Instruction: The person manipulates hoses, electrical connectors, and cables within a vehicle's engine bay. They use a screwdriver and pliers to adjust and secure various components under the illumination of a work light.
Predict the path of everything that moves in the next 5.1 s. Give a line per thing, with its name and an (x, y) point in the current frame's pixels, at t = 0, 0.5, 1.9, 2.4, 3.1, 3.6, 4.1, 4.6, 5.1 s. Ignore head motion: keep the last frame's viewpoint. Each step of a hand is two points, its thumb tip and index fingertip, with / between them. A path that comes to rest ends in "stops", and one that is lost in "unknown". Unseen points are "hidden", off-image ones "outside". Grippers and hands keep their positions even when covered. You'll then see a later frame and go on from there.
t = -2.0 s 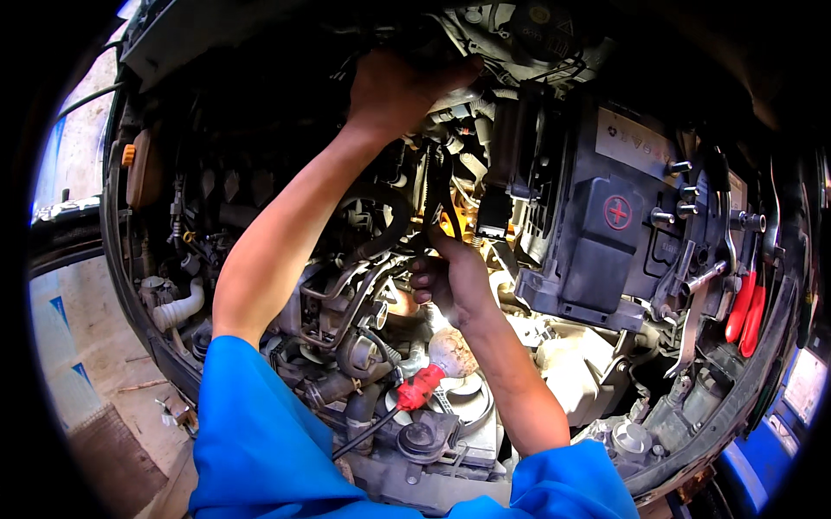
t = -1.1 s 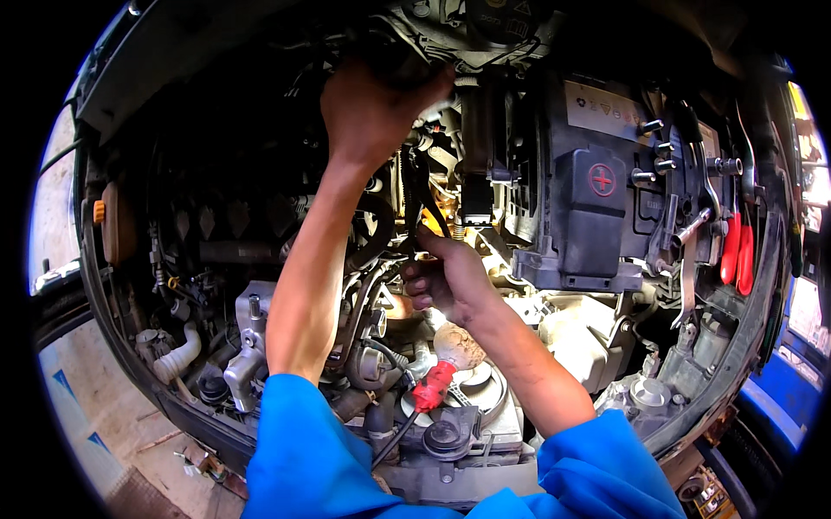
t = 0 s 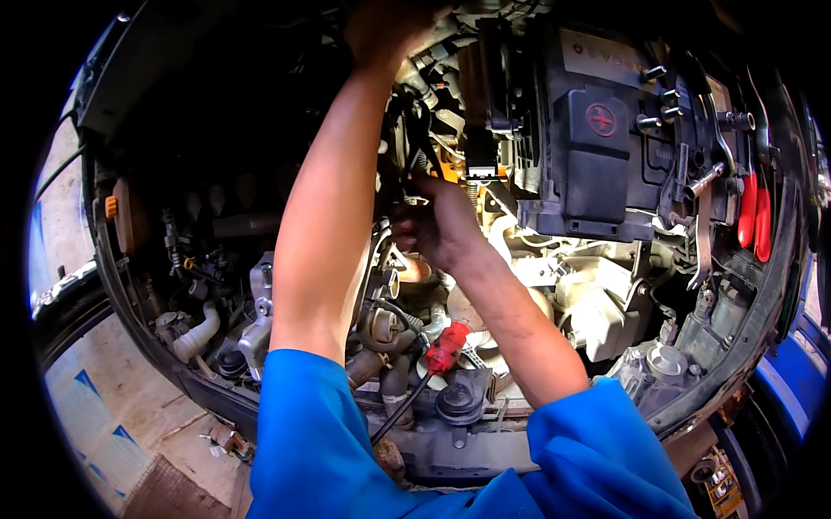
black long-handled pliers: (419, 143) (432, 147) (422, 150) (428, 154) (427, 151) (428, 154) (431, 152) (434, 155) hidden
wide open-ended intake pipe: (422, 18) (405, 35) (411, 37) (413, 59) (410, 47) (405, 50) (406, 49) (407, 51) (423, 57)
left hand: (443, 11)/(428, 5) (453, 24)/(431, 18) (446, 71)/(412, 30) (423, 90)/(375, 30) (442, 77)/(387, 33) (430, 77)/(378, 42) (433, 77)/(378, 40) (427, 76)/(378, 41) (441, 166)/(449, 123)
right hand: (416, 179)/(408, 189) (443, 182)/(433, 197) (419, 191)/(408, 200) (428, 198)/(418, 207) (420, 199)/(416, 207) (421, 202)/(420, 206) (425, 208)/(438, 215) (433, 230)/(427, 222) (420, 217)/(409, 217)

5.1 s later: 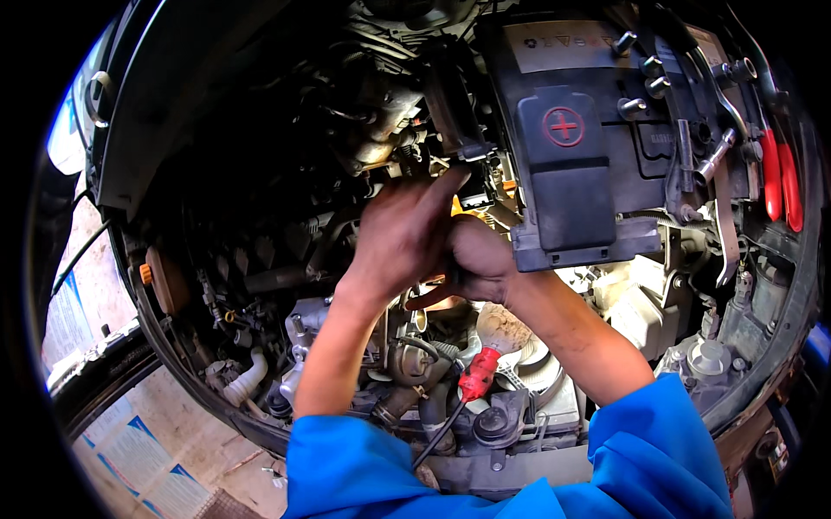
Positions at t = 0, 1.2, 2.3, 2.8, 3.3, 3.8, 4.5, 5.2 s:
curved black rubber hose: hidden (382, 187) (380, 183) (380, 181) (380, 181) (384, 220) stops
left hand: (435, 200)/(430, 157) (399, 233)/(407, 224) (404, 229)/(406, 221) (416, 225)/(411, 217) (415, 229)/(417, 219) (359, 116)/(329, 96) (420, 79)/(382, 81) (417, 80)/(376, 78)
right hand: (427, 253)/(416, 255) (434, 251)/(442, 253) (457, 245)/(458, 253) (440, 222)/(424, 236) (436, 224)/(418, 237) (423, 237)/(424, 242) (432, 243)/(434, 241) (439, 232)/(430, 246)

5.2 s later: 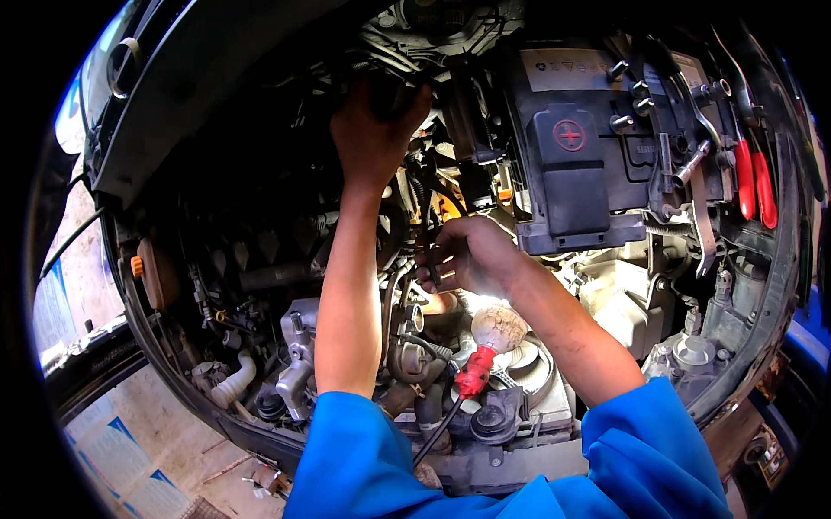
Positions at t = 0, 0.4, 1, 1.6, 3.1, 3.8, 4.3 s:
left hand: (434, 89)/(395, 84) (435, 70)/(388, 68) (423, 65)/(385, 56) (421, 67)/(390, 54) (426, 84)/(393, 73) stops
right hand: (442, 232)/(433, 245) (443, 240)/(444, 245) (443, 246)/(458, 246) (448, 249)/(434, 243) (441, 213)/(425, 222) (422, 213)/(408, 221) (427, 233)/(435, 238)

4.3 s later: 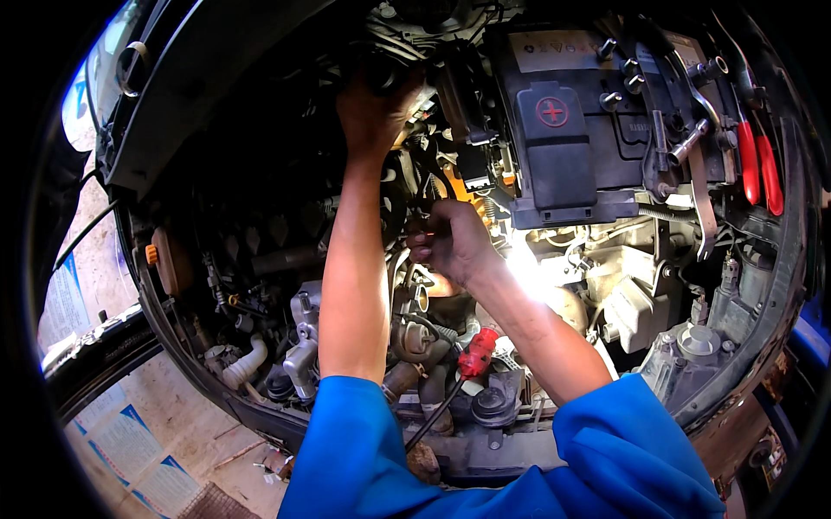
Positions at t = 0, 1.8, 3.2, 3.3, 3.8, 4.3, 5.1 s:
black long-handled pliers: (431, 171) (437, 191) (434, 178) (434, 184) (433, 182) (436, 174) (433, 172)
wide open-ended intake pipe: (395, 82) (376, 95) (348, 111) (342, 114) (346, 114) stops
left hand: (422, 73)/(392, 57) (380, 77)/(339, 86) (366, 90)/(336, 115) (359, 95)/(334, 118) (363, 94)/(339, 120) (368, 92)/(347, 114) (368, 91)/(346, 110)
right hand: (429, 216)/(436, 221) (433, 228)/(438, 234) (444, 212)/(439, 221) (446, 223)/(443, 229) (429, 236)/(429, 233) (430, 219)/(431, 227) (441, 178)/(428, 202)

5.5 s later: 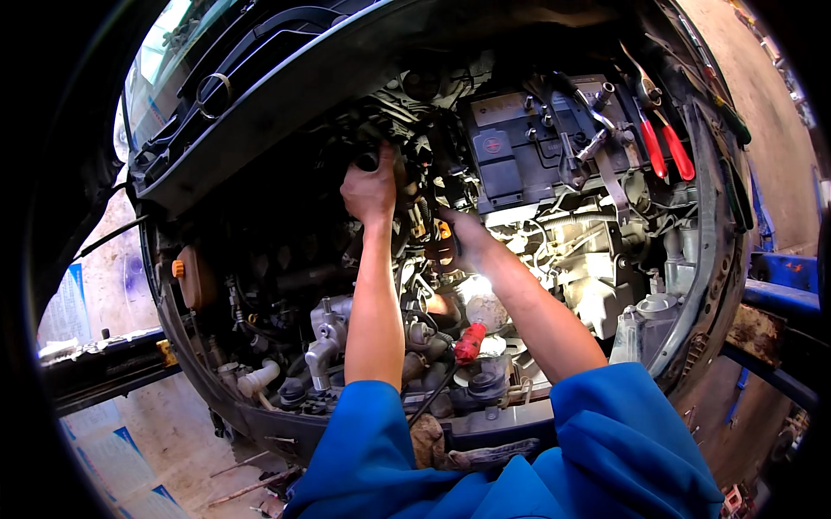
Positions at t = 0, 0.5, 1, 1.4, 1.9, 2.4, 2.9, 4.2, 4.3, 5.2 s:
wide open-ended intake pipe: (374, 158) (379, 158) (384, 162) (397, 159) (394, 155) (397, 159) (403, 160) (396, 162) stops
left hand: (389, 142)/(370, 157) (393, 141)/(375, 155) (400, 145)/(380, 155) (414, 150)/(394, 152) (414, 142)/(390, 148) (413, 146)/(392, 153) (427, 156)/(405, 155) (418, 149)/(396, 152) stops
right hand: (437, 210)/(425, 223) (431, 226)/(431, 241) (431, 235)/(431, 244) (430, 232)/(428, 238) (430, 233)/(424, 238) (431, 233)/(428, 236) (429, 230)/(426, 236) (431, 229)/(422, 234) (431, 229)/(421, 232) (424, 225)/(419, 230)

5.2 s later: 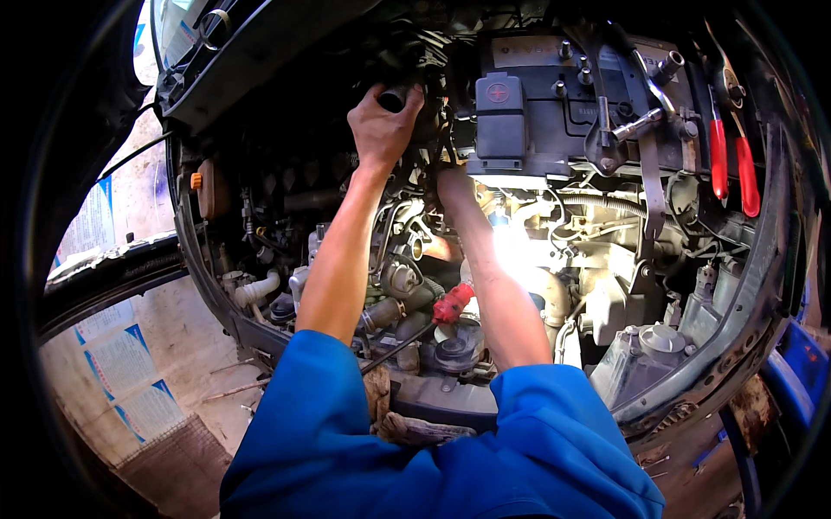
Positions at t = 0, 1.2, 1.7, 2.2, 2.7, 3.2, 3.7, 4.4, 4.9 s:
wide open-ended intake pipe: (395, 97) (396, 61) (395, 52) (401, 57) (399, 61) (412, 82) (424, 77) stops
left hand: (420, 86)/(400, 88) (415, 66)/(399, 56) (407, 45)/(400, 35) (419, 59)/(404, 46) (423, 63)/(396, 44) (433, 93)/(368, 71) (443, 95)/(382, 67) (431, 95)/(393, 53) (432, 99)/(395, 56)
right hand: (437, 167)/(432, 171) (431, 177)/(416, 181) (435, 189)/(434, 191) (436, 185)/(429, 190) (423, 185)/(422, 190) (435, 173)/(423, 181) (448, 172)/(435, 180) (434, 175)/(421, 177) (423, 180)/(427, 185)

